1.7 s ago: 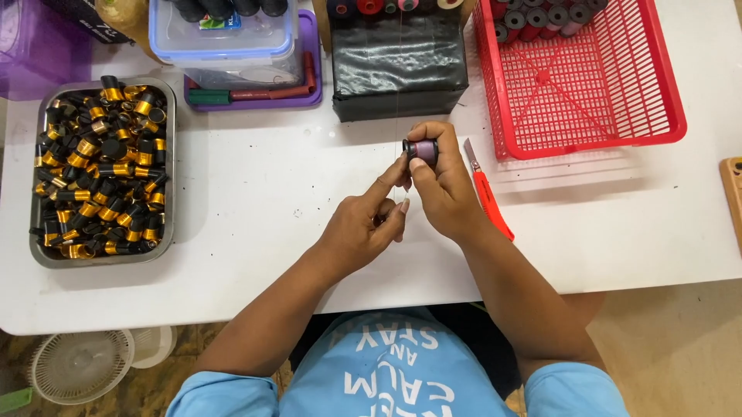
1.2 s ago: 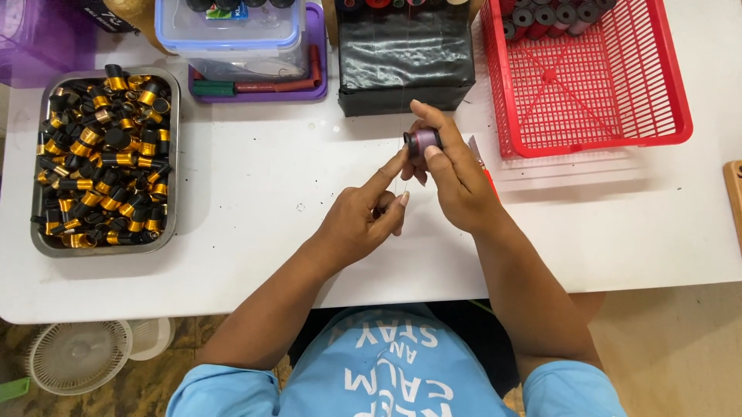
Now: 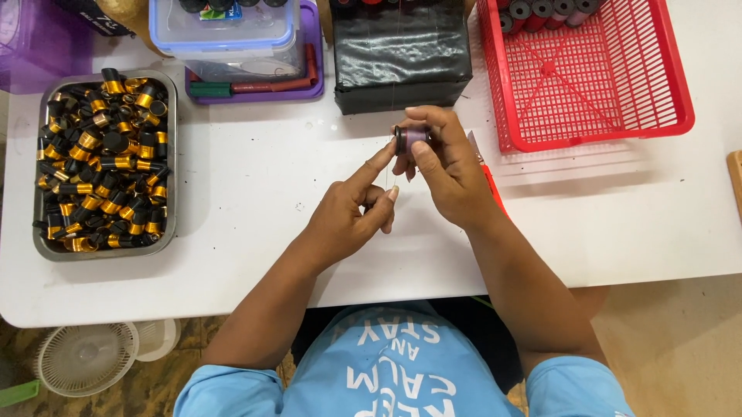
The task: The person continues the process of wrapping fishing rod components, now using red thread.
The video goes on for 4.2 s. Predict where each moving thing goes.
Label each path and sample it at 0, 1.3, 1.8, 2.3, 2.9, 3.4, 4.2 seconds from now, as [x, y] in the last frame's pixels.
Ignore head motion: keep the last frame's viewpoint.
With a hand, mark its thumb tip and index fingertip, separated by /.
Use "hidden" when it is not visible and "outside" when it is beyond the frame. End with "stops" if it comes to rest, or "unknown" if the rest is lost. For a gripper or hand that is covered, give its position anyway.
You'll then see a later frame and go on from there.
black rod component with purple wrapping: [414, 140] [416, 140] [422, 139] [406, 169] [405, 139] [435, 110] [468, 92]
thin red thread: [395, 176] [397, 173] [395, 166] [373, 142] [360, 92] [394, 139] [407, 144]
left hand: [390, 195]/[399, 141] [391, 192]/[398, 142] [389, 180]/[391, 180] [354, 119]/[362, 118] [341, 75]/[341, 80] [378, 155]/[378, 156] [389, 161]/[389, 158]
right hand: [420, 145]/[406, 116] [424, 154]/[414, 116] [432, 148]/[426, 124] [419, 177]/[408, 152] [410, 151]/[410, 126] [437, 123]/[446, 96] [488, 96]/[481, 78]

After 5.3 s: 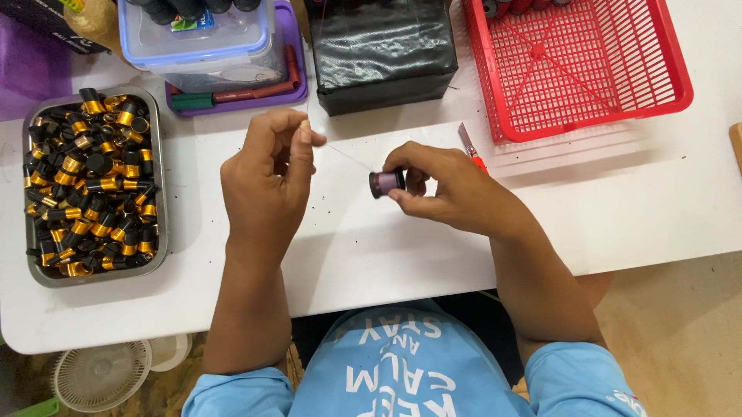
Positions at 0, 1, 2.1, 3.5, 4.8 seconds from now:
black rod component with purple wrapping: [387, 182] [433, 112] [433, 115] [396, 161] [433, 114]
thin red thread: [342, 153] [385, 157] [398, 151] [347, 153] [394, 160]
left hand: [299, 130]/[303, 123] [371, 180]/[371, 182] [386, 171]/[390, 153] [319, 160]/[325, 156] [375, 190]/[378, 186]
right hand: [394, 195]/[384, 173] [444, 121]/[450, 100] [436, 133]/[443, 97] [402, 174]/[399, 147] [445, 126]/[451, 100]

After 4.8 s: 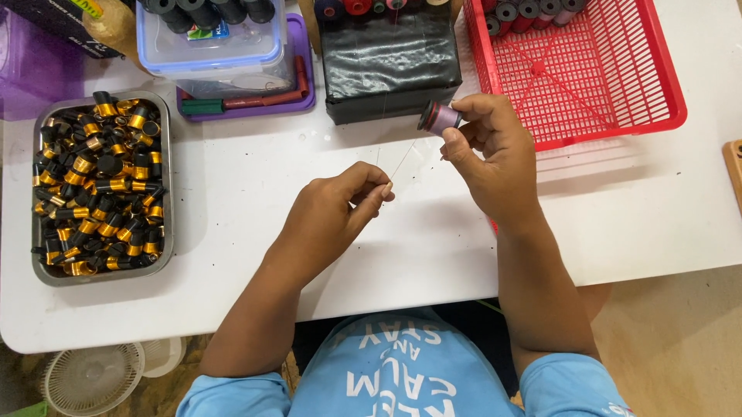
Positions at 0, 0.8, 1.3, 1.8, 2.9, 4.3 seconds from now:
black rod component with purple wrapping: [439, 119] [421, 146] [393, 217] [415, 144] [435, 126] [391, 229]
thin red thread: [401, 162] [394, 168] [365, 171] [381, 160] [406, 160] [361, 184]
left hand: [383, 191]/[385, 187] [384, 176]/[385, 173] [351, 143]/[351, 125] [366, 182]/[368, 182] [396, 187]/[397, 165] [345, 149]/[348, 127]
right hand: [451, 131]/[457, 107] [436, 153]/[434, 131] [405, 221]/[396, 199] [418, 161]/[426, 134] [439, 147]/[443, 111] [402, 240]/[390, 213]

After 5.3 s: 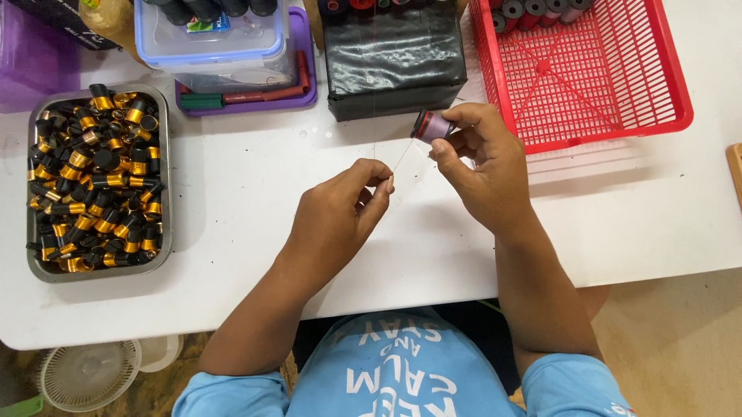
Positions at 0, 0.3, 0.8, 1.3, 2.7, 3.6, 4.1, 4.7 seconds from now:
black rod component with purple wrapping: [432, 127] [431, 134] [420, 154] [392, 231] [439, 131] [390, 202] [432, 130] [444, 131]
thin red thread: [401, 159] [402, 160] [392, 169] [369, 187] [404, 158] [359, 164] [395, 158] [410, 156]
left hand: [388, 186]/[387, 181] [391, 183]/[394, 159] [384, 176]/[388, 144] [353, 147]/[352, 115] [388, 184]/[389, 156] [339, 137]/[333, 115] [377, 185]/[378, 181] [389, 188]/[391, 142]
right hand: [437, 143]/[447, 115] [439, 143]/[441, 121] [433, 156]/[427, 141] [402, 236]/[392, 211] [451, 141]/[455, 122] [401, 214]/[393, 193] [433, 148]/[448, 122] [458, 138]/[459, 122]

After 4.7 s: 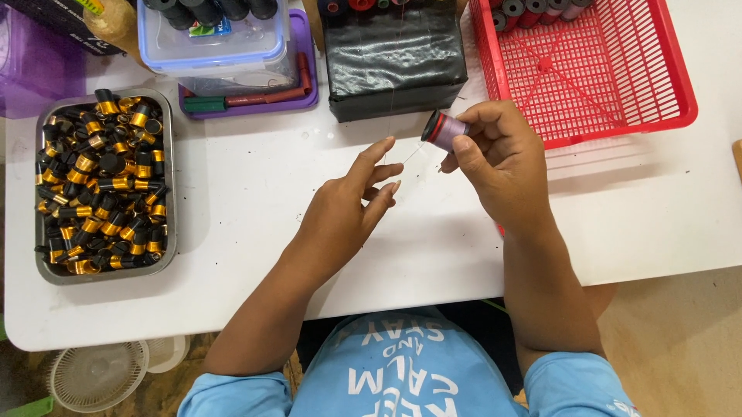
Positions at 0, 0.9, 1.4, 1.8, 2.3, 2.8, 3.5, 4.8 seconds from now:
black rod component with purple wrapping: [444, 131] [396, 223] [406, 165] [427, 136] [439, 133] [419, 189] [408, 161] [419, 160]
thin red thread: [410, 156] [376, 191] [375, 161] [392, 159] [401, 162] [386, 180] [373, 157] [393, 167]
left hand: [390, 189]/[391, 143] [364, 159]/[361, 112] [359, 169]/[364, 161] [371, 186]/[376, 183] [380, 184]/[385, 181] [370, 172]/[374, 142] [355, 173]/[358, 170] [381, 180]/[384, 161]
right hand: [458, 138]/[459, 122] [410, 225]/[403, 206] [414, 183]/[413, 155] [432, 155]/[442, 129] [447, 150]/[457, 123] [435, 201]/[431, 172] [415, 182]/[420, 152] [432, 173]/[432, 151]

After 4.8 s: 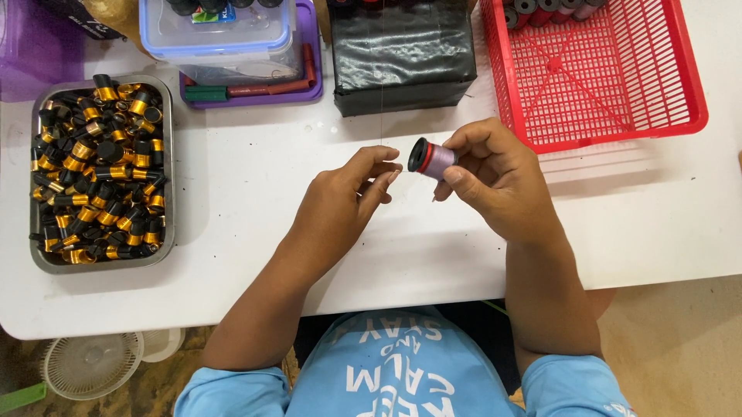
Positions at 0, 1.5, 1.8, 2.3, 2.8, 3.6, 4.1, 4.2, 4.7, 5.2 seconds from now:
black rod component with purple wrapping: [432, 159] [437, 145] [434, 146] [426, 140] [439, 154] [443, 151] [436, 150] [440, 153] stops
thin red thread: [405, 164] [406, 168] [411, 175] [407, 170] [420, 185] [423, 184] [414, 176] [419, 180] stops
left hand: [392, 177]/[395, 158] [399, 187]/[402, 160] [411, 194]/[414, 144] [411, 190]/[412, 137] [424, 205]/[430, 155] [426, 207]/[430, 152] [417, 199]/[423, 147] [419, 203]/[427, 150] stops
right hand: [446, 172]/[446, 150] [447, 155]/[452, 135] [451, 146]/[440, 128] [429, 154]/[424, 124] [437, 163]/[429, 135] [453, 158]/[433, 129] [426, 167]/[428, 130] [433, 161]/[434, 133] [444, 166]/[436, 142] [433, 169]/[433, 136]

